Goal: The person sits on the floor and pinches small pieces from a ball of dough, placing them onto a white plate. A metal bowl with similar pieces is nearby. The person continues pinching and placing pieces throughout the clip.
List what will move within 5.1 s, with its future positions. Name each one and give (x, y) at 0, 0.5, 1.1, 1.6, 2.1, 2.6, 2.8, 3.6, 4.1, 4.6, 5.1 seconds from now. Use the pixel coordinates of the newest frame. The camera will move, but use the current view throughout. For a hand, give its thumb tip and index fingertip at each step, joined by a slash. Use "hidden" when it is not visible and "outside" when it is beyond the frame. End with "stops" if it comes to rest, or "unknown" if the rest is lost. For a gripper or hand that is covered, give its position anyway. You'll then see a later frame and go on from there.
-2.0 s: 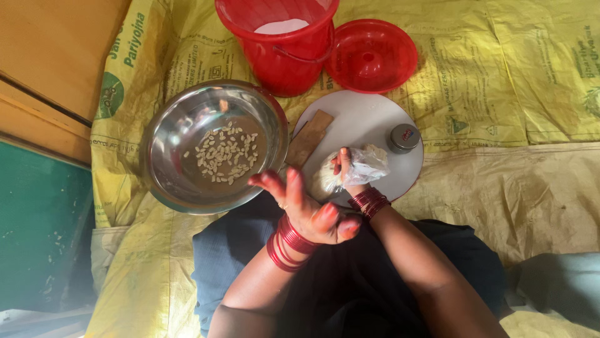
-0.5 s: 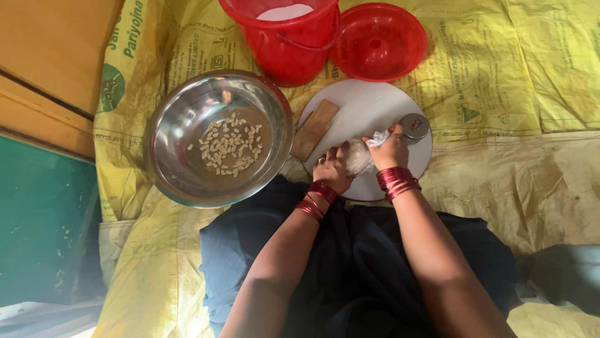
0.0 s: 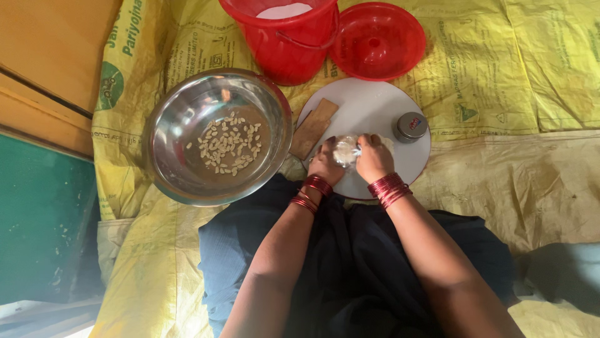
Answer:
dough in clear plastic bag: (346, 152) (339, 145) (340, 156) (341, 158) (332, 167) (325, 184) (327, 198) (372, 75) (357, 61) stops
small round metal tin: (411, 127) (411, 127) (411, 127) (411, 127) (411, 127) (411, 127) (411, 127) (411, 127) (391, 143) (431, 144) (419, 126)
palm-sized lump of dough: (386, 144) (386, 144) (386, 144) (386, 144) (386, 144) (386, 144) (386, 144) (386, 144) (386, 144) (386, 144) (355, 148)
left hand: (345, 163)/(332, 137) (333, 160)/(322, 134) (347, 170)/(331, 143) (345, 171)/(321, 134) (345, 222)/(337, 213) (375, 243)/(373, 238) (386, 263)/(385, 258) (346, 267)/(344, 260) (336, 232)/(329, 229) (340, 214)/(335, 208) (318, 186)/(315, 195)
right hand: (361, 152)/(361, 143) (346, 161)/(347, 158) (343, 176)/(331, 141) (342, 173)/(329, 146) (342, 173)/(336, 149) (341, 185)/(336, 168) (345, 193)/(334, 180) (364, 100)/(373, 76) (387, 159)/(389, 132) (423, 154)/(447, 137) (350, 153)/(351, 146)

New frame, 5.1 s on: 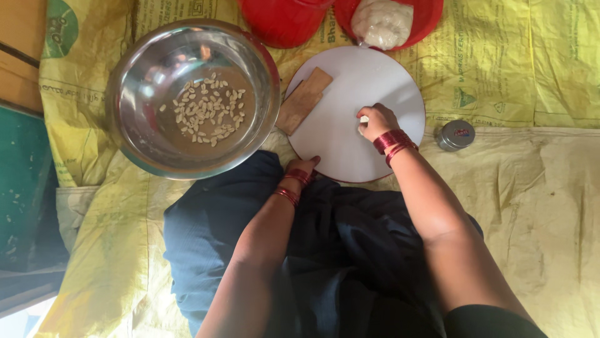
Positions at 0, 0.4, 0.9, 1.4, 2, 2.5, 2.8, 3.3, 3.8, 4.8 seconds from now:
palm-sized lump of dough: (365, 120) (320, 134) (333, 128) (333, 128) (333, 128) (333, 128) (333, 128) (333, 128) (333, 128) (360, 110)
left hand: (319, 157)/(314, 165) (311, 157)/(302, 163) (323, 166)/(315, 163) (321, 171)/(315, 167) (320, 164)/(317, 164) (318, 169)/(316, 164) (322, 168)/(315, 162) (325, 168)/(315, 160) (317, 162)/(312, 160) (244, 132)/(243, 132)
right hand: (359, 125)/(360, 117) (324, 137)/(325, 121) (443, 99)/(435, 99) (503, 93)/(488, 89) (453, 81)/(445, 85) (474, 81)/(473, 78) (463, 88)/(440, 92) (461, 85)/(443, 94) (417, 112)/(431, 112) (363, 105)/(363, 93)

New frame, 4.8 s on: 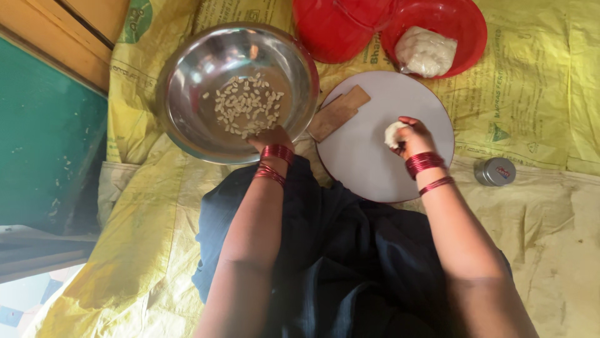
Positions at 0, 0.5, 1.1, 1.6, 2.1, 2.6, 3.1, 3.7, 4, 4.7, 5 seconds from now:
palm-sized lump of dough: (395, 134) (407, 158) (429, 166) (423, 170) (449, 162) (424, 158) (414, 149) (400, 134) (400, 133) (429, 153) (404, 151)
left hand: (279, 137)/(277, 137) (287, 143)/(283, 136) (333, 210)/(327, 204) (343, 219)/(333, 212) (366, 232)/(361, 229) (349, 194)/(339, 188) (378, 123)/(393, 127) (382, 135)/(385, 113) (385, 134)/(382, 110) (427, 174)/(416, 135) (393, 146)/(386, 118)
right hand: (397, 130)/(398, 120) (406, 144)/(405, 141) (454, 135)/(432, 150) (456, 147)/(429, 147) (464, 150)/(442, 146) (431, 138)/(428, 135) (439, 113)/(416, 136) (431, 113)/(393, 106) (429, 117)/(392, 105) (458, 116)/(421, 99) (424, 133)/(399, 107)

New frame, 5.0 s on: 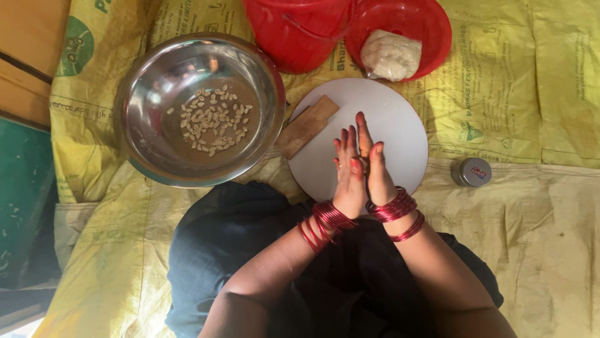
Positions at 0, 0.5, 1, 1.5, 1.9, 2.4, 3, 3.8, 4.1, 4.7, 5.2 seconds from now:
palm-sized lump of dough: (366, 167) (323, 157) (399, 171) (379, 172) (351, 175) (347, 174) (346, 175) (337, 163) (338, 164) (338, 170) (339, 174)
left hand: (357, 162)/(349, 131) (305, 119)/(294, 95) (405, 190)/(391, 148) (386, 159)/(380, 132) (369, 153)/(371, 141) (364, 151)/(365, 162) (362, 155)/(366, 156) (336, 133)/(348, 137) (340, 140)/(347, 136) (352, 149)/(344, 136) (358, 154)/(359, 154)
right hand: (385, 146)/(361, 119) (344, 185)/(323, 151) (439, 132)/(401, 111) (417, 133)/(389, 116) (379, 156)/(376, 147) (376, 160)/(374, 145) (374, 156)/(371, 151) (378, 147)/(373, 143) (369, 149)/(373, 150) (369, 153)/(365, 137) (367, 155)/(365, 149)

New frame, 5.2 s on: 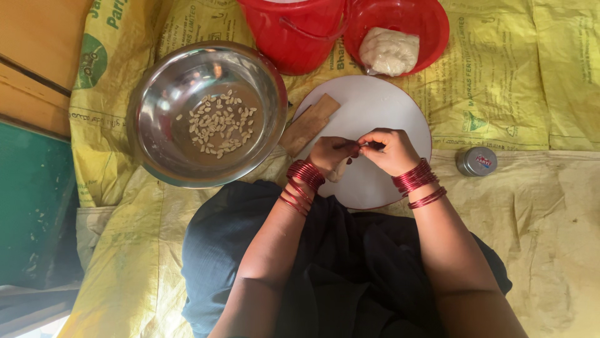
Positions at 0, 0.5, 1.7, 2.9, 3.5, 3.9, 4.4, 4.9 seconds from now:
palm-sized lump of dough: (337, 169) (347, 153) (337, 161) (342, 163) (339, 163) (344, 157) (341, 148) (340, 155)
tiny dough piece: hidden hidden hidden hidden (362, 138) (361, 131) (379, 132) (374, 148)
left hand: (355, 148)/(357, 148) (353, 145)/(355, 143) (348, 138)/(349, 135) (353, 144)/(355, 150) (353, 138)/(358, 143) (349, 136)/(354, 140) (339, 125)/(350, 127) (349, 139)/(348, 136)
right hand: (362, 148)/(360, 142) (360, 152)/(356, 141) (379, 134)/(374, 129) (363, 151)/(355, 139) (360, 142)/(362, 135) (366, 133)/(360, 133) (378, 133)/(372, 130) (372, 150)/(378, 149)

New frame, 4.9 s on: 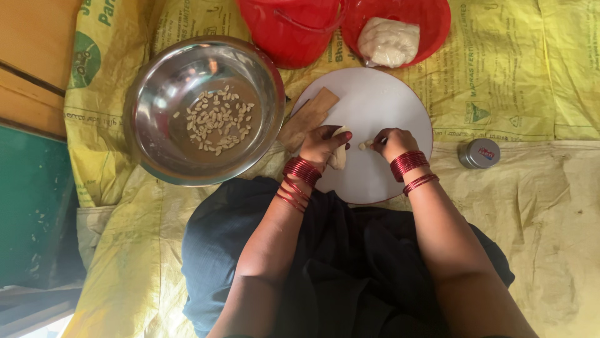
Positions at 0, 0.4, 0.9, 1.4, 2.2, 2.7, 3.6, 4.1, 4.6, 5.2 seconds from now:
palm-sized lump of dough: (339, 150) (340, 165) (340, 166) (338, 165) (338, 152) (336, 150) (341, 166) (340, 164) (338, 158) (338, 148)
tiny dough piece: hidden hidden hidden hidden (376, 122) (389, 142) hidden hidden hidden hidden
tiny dough piece: hidden hidden hidden hidden hidden hidden hidden (361, 147) (362, 143) (387, 126)
left hand: (348, 134)/(348, 131) (355, 148)/(357, 148) (356, 150)/(360, 152) (354, 148)/(357, 154) (346, 132)/(352, 132) (339, 130)/(347, 132) (355, 148)/(361, 153) (354, 145)/(356, 155) (353, 143)/(357, 145) (345, 130)/(352, 132)
right hand: (373, 145)/(379, 144) (367, 147)/(357, 134) (363, 148)/(359, 143) (362, 153)/(356, 143) (380, 124)/(377, 122) (384, 141)/(385, 138) (363, 148)/(360, 141) (362, 152)/(354, 140) (360, 146)/(359, 138) (388, 129)/(384, 123)

